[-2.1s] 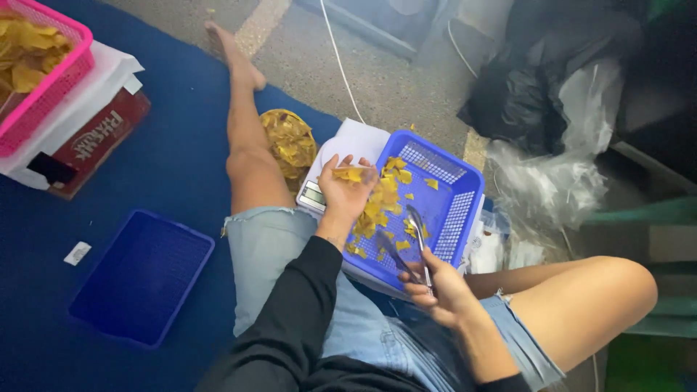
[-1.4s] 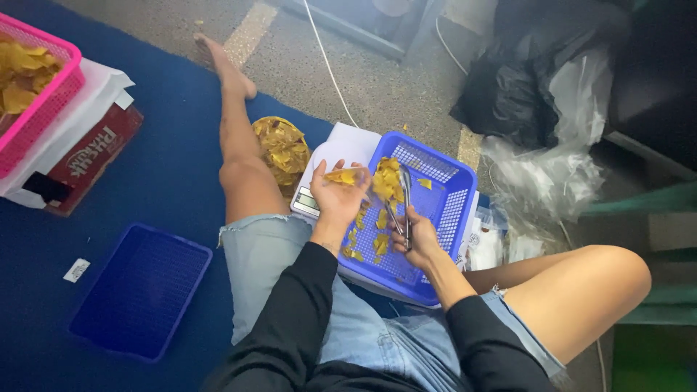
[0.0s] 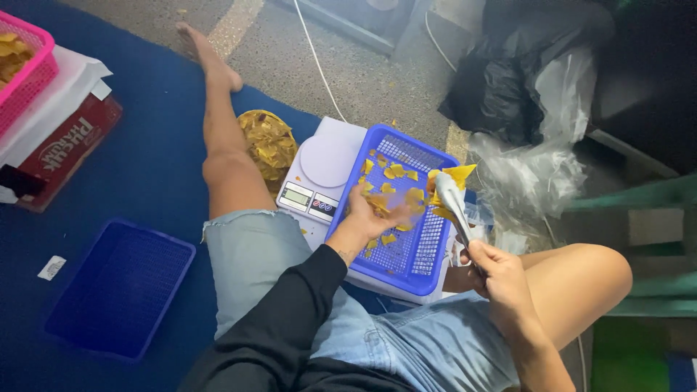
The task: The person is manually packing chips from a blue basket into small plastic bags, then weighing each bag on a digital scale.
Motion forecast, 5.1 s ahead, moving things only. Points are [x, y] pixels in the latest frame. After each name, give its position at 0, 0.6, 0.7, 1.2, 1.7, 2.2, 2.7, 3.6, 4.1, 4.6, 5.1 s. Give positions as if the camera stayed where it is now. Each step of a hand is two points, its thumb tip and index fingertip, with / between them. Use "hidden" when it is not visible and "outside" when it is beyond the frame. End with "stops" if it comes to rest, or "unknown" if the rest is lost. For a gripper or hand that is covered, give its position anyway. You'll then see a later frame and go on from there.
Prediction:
metal tongs: [458, 218] [432, 222] [432, 223] [436, 221] [430, 238] [422, 214] [395, 191] [398, 212] [429, 245] [420, 209] [416, 220]
small clear plastic bag of chips: [389, 207] [386, 206] [386, 206] [388, 212] [363, 181] [347, 174] [350, 182] [346, 177] stops
left hand: [360, 179]/[381, 195] [359, 188]/[385, 189] [358, 189]/[384, 190] [364, 185]/[386, 193] [335, 153]/[356, 152] [308, 153]/[331, 151] [315, 165]/[336, 161] [311, 163]/[333, 159] stops
right hand: [475, 240]/[465, 261] [446, 259]/[437, 243] [445, 261]/[436, 244] [448, 262]/[447, 241] [439, 239]/[421, 254] [415, 216]/[407, 239] [400, 202]/[392, 222] [405, 224]/[394, 250] [445, 217]/[443, 247] [442, 197]/[429, 226] [425, 204]/[415, 227]

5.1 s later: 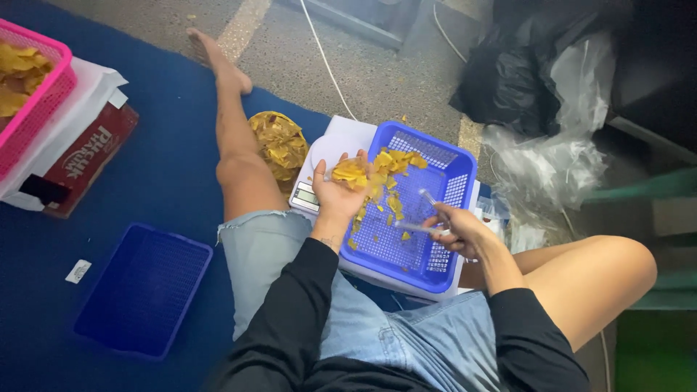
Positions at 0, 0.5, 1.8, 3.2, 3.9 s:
metal tongs: [428, 217] [423, 213] [416, 204] [465, 199] [454, 205]
small clear plastic bag of chips: [353, 173] [354, 173] [389, 181] [396, 195] [404, 197]
left hand: [320, 160]/[343, 155] [321, 159]/[345, 153] [363, 154]/[392, 158] [378, 174]/[398, 194] [394, 173]/[411, 198]
right hand: [437, 201]/[428, 224] [452, 206]/[428, 227] [422, 200]/[416, 209] [480, 242]/[467, 251] [470, 247]/[475, 230]

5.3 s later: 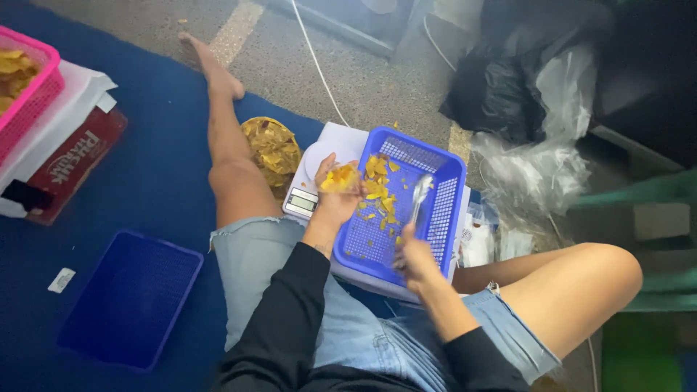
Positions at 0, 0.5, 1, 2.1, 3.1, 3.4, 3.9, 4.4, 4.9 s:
metal tongs: [415, 212] [394, 238] [388, 198] [458, 203] [436, 210] [461, 203] [397, 195] [408, 255] [440, 239]
small clear plastic bag of chips: [342, 180] [333, 179] [336, 182] [386, 201] [393, 215] [388, 204] [343, 185] [335, 178] [338, 179]
left hand: [330, 153]/[355, 162] [325, 153]/[352, 161] [326, 158]/[351, 164] [384, 176]/[392, 202] [394, 177]/[403, 205] [389, 175]/[396, 199] [330, 152]/[352, 173] [322, 150]/[341, 168] [328, 153]/[349, 167]
right hand: [413, 222]/[396, 247] [408, 229]/[390, 258] [398, 197]/[379, 212] [472, 223]/[459, 243] [452, 247]/[453, 236] [471, 238]/[451, 248] [401, 217]/[401, 227] [427, 243]/[427, 266] [454, 223]/[457, 253]

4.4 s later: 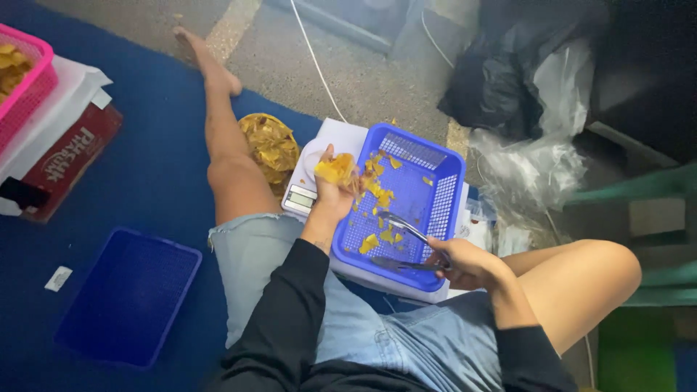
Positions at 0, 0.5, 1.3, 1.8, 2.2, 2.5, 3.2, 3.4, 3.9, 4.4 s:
metal tongs: [409, 248] [441, 233] [420, 214] [410, 212] [398, 189] [395, 186] [422, 190] [449, 185] [452, 181] [447, 193]
small clear plastic bag of chips: [338, 171] [341, 172] [345, 174] [345, 173] [345, 178] [373, 184] [384, 178] [392, 176] [401, 186] [402, 190]
left hand: [325, 143]/[344, 161] [331, 146]/[351, 160] [335, 149]/[356, 161] [335, 147]/[356, 159] [335, 150]/[355, 161] [371, 161]/[385, 179] [407, 188]/[400, 177] [414, 201]/[400, 185] [417, 218]/[407, 191] [418, 217]/[401, 183]
right hand: [428, 236]/[428, 260] [455, 217]/[458, 247] [444, 203]/[434, 229] [432, 210]/[409, 231] [407, 191]/[386, 205] [401, 187]/[390, 199] [435, 205]/[429, 214] [464, 205]/[457, 216] [473, 211]/[462, 221] [464, 225]/[456, 216]

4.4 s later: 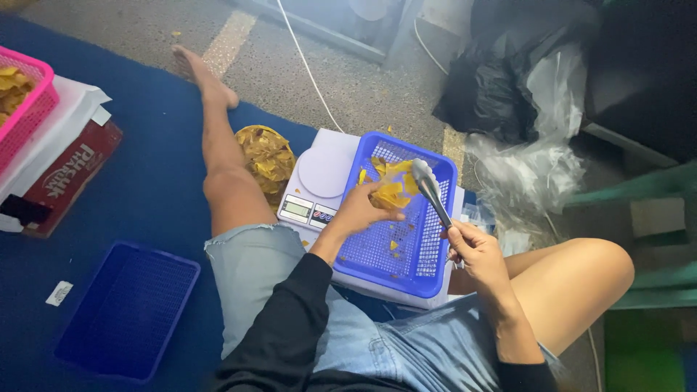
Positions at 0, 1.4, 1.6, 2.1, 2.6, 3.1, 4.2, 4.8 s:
metal tongs: [433, 197] [395, 235] [390, 228] [385, 197] [406, 205] [457, 196] [449, 199] [434, 213]
small clear plastic bag of chips: [390, 195] [349, 183] [350, 187] [350, 190] [368, 182] [389, 200] [385, 198] [384, 213]
left hand: [406, 221]/[389, 189] [366, 177]/[354, 168] [367, 182]/[355, 170] [369, 190]/[358, 174] [389, 199]/[378, 178] [404, 215]/[396, 192] [406, 213]/[386, 184] [394, 211]/[391, 197]
right hand: [451, 228]/[444, 219] [413, 236]/[403, 261] [401, 231]/[387, 250] [388, 202]/[377, 212] [413, 216]/[408, 225] [475, 225]/[467, 242] [464, 232]/[460, 232] [446, 238]/[442, 243]

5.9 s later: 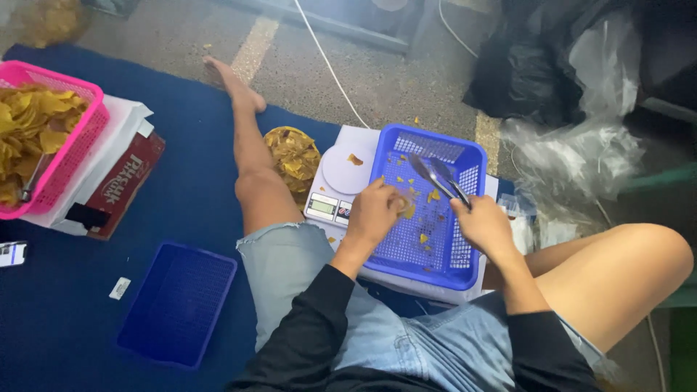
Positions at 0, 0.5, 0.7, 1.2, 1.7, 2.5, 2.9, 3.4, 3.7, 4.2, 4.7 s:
metal tongs: [444, 183] [415, 211] [424, 189] stops
small clear plastic bag of chips: [403, 205] [365, 185] [320, 172] [324, 176] [344, 181] [337, 186] [337, 186] [337, 181] [328, 171] [270, 130] [272, 172]
left hand: [400, 205]/[398, 202] [356, 172]/[356, 171] [307, 162]/[306, 160] [304, 165]/[302, 164] [325, 175]/[322, 177] [282, 172]/[301, 180] [284, 172]/[300, 180] [310, 181]/[311, 183] [305, 162]/[301, 163] [241, 124]/[236, 130] [245, 168]/[245, 170]
right hand: [455, 202]/[466, 213] [394, 162]/[398, 157] [353, 162]/[361, 156] [369, 160]/[372, 159] [450, 196]/[454, 198] [442, 215]/[438, 200] [435, 214]/[433, 199] [433, 213]/[432, 198] [431, 210]/[432, 196] [437, 216]/[436, 203] [439, 217]/[439, 207]

